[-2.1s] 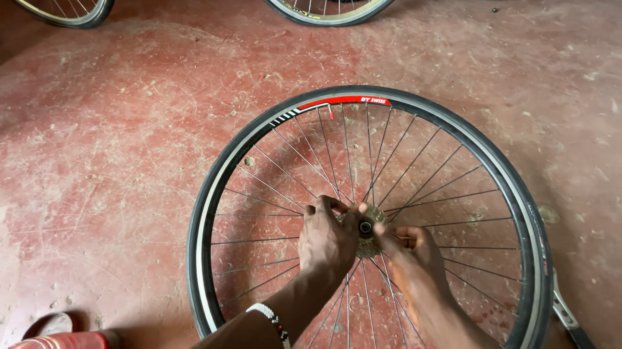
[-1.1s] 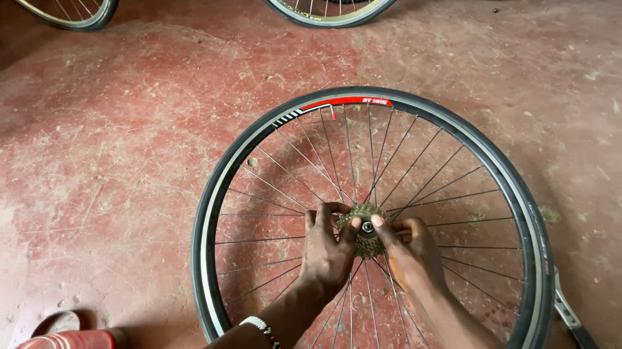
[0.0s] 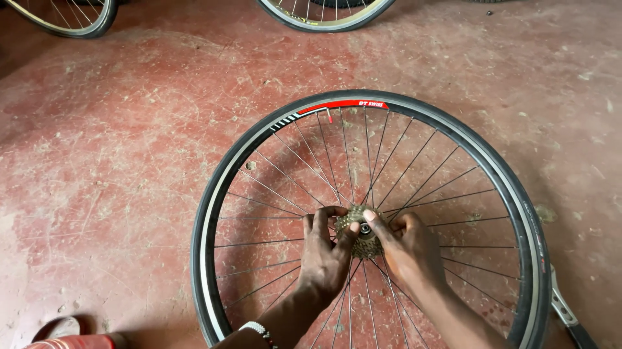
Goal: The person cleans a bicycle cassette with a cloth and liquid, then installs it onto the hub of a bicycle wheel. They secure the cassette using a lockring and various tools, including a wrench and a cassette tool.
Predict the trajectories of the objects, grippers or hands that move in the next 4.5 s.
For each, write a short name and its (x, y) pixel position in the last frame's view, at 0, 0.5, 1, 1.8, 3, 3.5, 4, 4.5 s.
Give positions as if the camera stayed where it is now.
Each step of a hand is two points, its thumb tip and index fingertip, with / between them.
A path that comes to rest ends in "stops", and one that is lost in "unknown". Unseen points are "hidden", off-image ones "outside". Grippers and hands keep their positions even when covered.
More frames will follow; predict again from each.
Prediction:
adjustable wrench with black grip: (569, 319) (569, 319) (569, 319) (569, 319) (569, 319) (579, 300) (575, 328) (531, 258)
left hand: (358, 224)/(344, 212) (359, 216)/(340, 213) (300, 204)/(294, 222) (346, 220)/(342, 224) (367, 236)/(358, 234) (589, 313)/(568, 303) (436, 203)/(426, 198) (385, 219)/(362, 219)
right hand: (374, 219)/(393, 236) (380, 231)/(398, 226) (343, 272)/(340, 253) (376, 220)/(374, 204) (406, 225)/(413, 202) (576, 307)/(588, 310) (554, 304)/(572, 315) (510, 231)/(504, 235)

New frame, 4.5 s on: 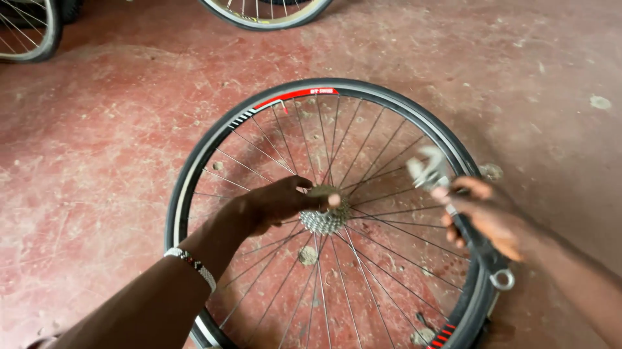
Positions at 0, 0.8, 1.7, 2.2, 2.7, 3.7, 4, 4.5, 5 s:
adjustable wrench with black grip: (459, 215) (362, 187) (360, 234) (366, 208) (360, 169) (377, 185) (377, 202) (381, 226) (376, 233)
left hand: (332, 200)/(319, 205) (335, 207)/(311, 193) (327, 200)/(315, 201) (330, 201)/(309, 196) (332, 206)/(306, 190) (327, 199)/(312, 202) (327, 197)/(311, 198) (329, 195)/(319, 200) (329, 199)/(323, 204)
right hand: (443, 196)/(442, 201) (346, 186)/(359, 186) (341, 211)/(358, 242) (364, 196)/(383, 228) (341, 168)/(360, 178) (373, 207)/(399, 190) (382, 211)/(404, 196) (370, 230)/(408, 215) (358, 241)/(404, 245)

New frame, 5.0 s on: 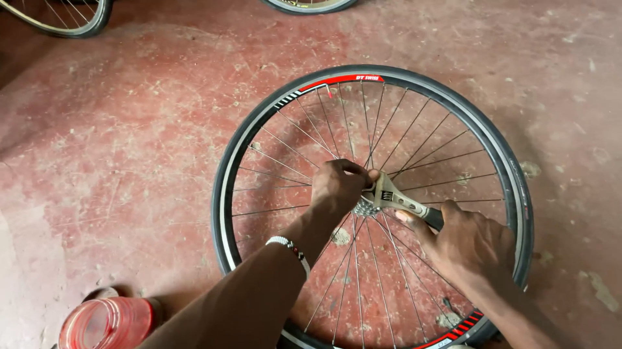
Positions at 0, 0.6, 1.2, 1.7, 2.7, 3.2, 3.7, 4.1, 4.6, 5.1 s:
metal bicycle cassette: (365, 205) (365, 205) (365, 205) (365, 205) (365, 205) (365, 205) (365, 205) (365, 205) (365, 205) (369, 174)
small metal cassette lockring tool: (370, 186) (367, 181) (363, 175) hidden hidden hidden hidden (375, 168) hidden hidden
adjustable wrench with black grip: (423, 211) (426, 170) (419, 153) (425, 155) (431, 164) (430, 167) (436, 172) (465, 167) (447, 175) (467, 193)
left hand: (374, 175)/(366, 179) (372, 176)/(358, 176) (370, 176)/(353, 169) (398, 177)/(398, 144) (425, 174)/(416, 172) (422, 183)/(418, 178) (396, 187)/(389, 161) (376, 177)/(375, 174) (424, 197)/(423, 180) (380, 228)/(367, 210)
right hand: (403, 218)/(447, 225) (428, 158)/(462, 178) (411, 128)/(450, 149) (416, 156)/(436, 154) (434, 169)/(445, 157) (437, 173)/(448, 166) (442, 181)/(460, 176) (462, 182)/(488, 191) (434, 167)/(428, 189) (442, 210)/(442, 199)

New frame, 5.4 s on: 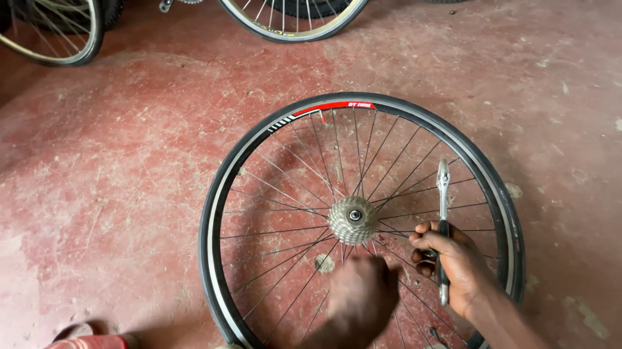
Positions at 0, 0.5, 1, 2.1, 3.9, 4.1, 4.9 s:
adjustable wrench with black grip: (444, 229) (461, 240) hidden hidden hidden hidden hidden
left hand: (399, 275)/(379, 288) (374, 200)/(364, 212) unknown
right hand: (422, 244)/(421, 235) (430, 242)/(434, 240) unknown

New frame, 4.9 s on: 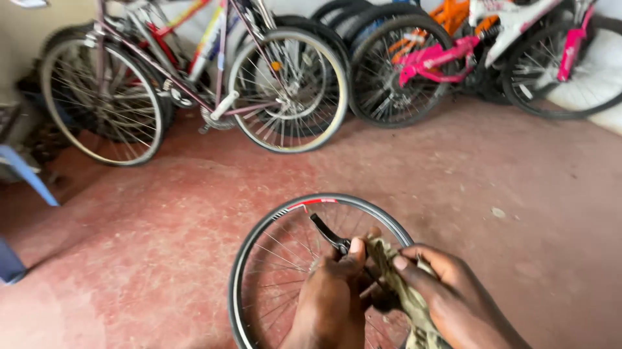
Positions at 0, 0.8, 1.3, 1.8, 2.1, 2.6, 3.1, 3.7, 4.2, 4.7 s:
quick-release skewer with black lever: (358, 254) outside (349, 322) (374, 336) (382, 328) (367, 317) (345, 329) outside outside (345, 343)
dirty beige cloth: (406, 296) outside outside (416, 329) (400, 336) outside outside (376, 339) (408, 330) outside
left hand: (356, 246)/(375, 235) outside (313, 306)/(314, 304) (300, 279)/(327, 329) outside outside outside outside outside (333, 341)/outside
right hand: (399, 265)/(383, 271) outside (465, 277)/(470, 296) (436, 296)/(432, 282) (418, 305)/(423, 282) (371, 337)/(365, 314) (369, 342)/(354, 327) (381, 313)/(373, 307) (407, 293)/(403, 286) outside

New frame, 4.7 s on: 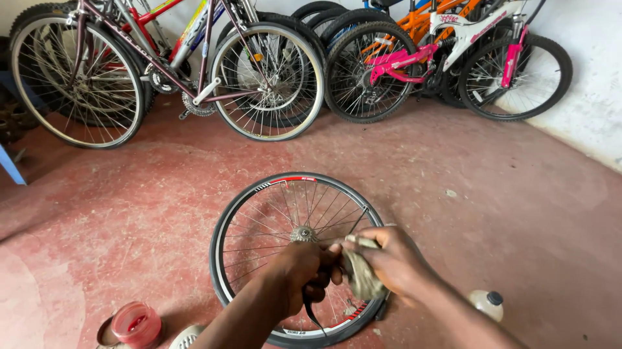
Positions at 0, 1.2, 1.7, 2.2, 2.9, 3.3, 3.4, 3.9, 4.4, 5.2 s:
quick-release skewer with black lever: (342, 244) (335, 252) (302, 264) (295, 259) (300, 239) (303, 231) (306, 228) (348, 240) (344, 239) (339, 241)
dirty beige cloth: (362, 269) (346, 270) (321, 294) (318, 297) (357, 247) (365, 241) (367, 234) (382, 206) (381, 216) (354, 219)
left hand: (333, 245)/(346, 258) (334, 255)/(356, 242) (277, 217)/(293, 219) (267, 200)/(274, 200) (234, 168)/(238, 185) (244, 192)/(242, 201) (259, 201)/(268, 200) (349, 246)/(351, 263) (343, 248)/(344, 249) (341, 248)/(344, 255)
right hand: (343, 247)/(332, 252) (335, 256)/(326, 260) (307, 290)/(305, 292) (305, 304)/(301, 290) (351, 253)/(352, 246) (353, 253)/(342, 234) (358, 250)/(351, 232) (373, 213)/(371, 223) (364, 218)/(357, 223) (353, 217)/(370, 235)

